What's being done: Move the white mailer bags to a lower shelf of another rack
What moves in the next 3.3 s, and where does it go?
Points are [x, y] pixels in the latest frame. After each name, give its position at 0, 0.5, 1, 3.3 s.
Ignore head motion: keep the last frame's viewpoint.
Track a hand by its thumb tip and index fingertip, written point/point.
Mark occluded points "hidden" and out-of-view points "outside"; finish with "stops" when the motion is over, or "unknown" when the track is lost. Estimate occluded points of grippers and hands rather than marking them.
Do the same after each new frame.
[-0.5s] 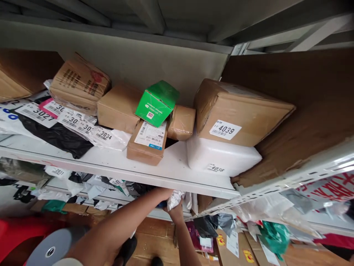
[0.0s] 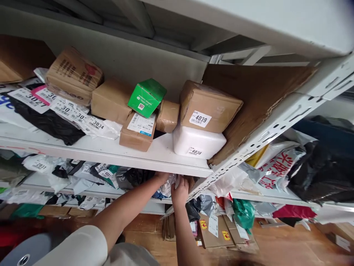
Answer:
left hand: [174, 171]/[175, 166] [143, 188]/[140, 175] [142, 186]/[146, 182] [158, 181]/[163, 173]
right hand: [176, 185]/[179, 177] [176, 179]/[176, 174] [174, 181]/[176, 175] [172, 173]/[175, 171]

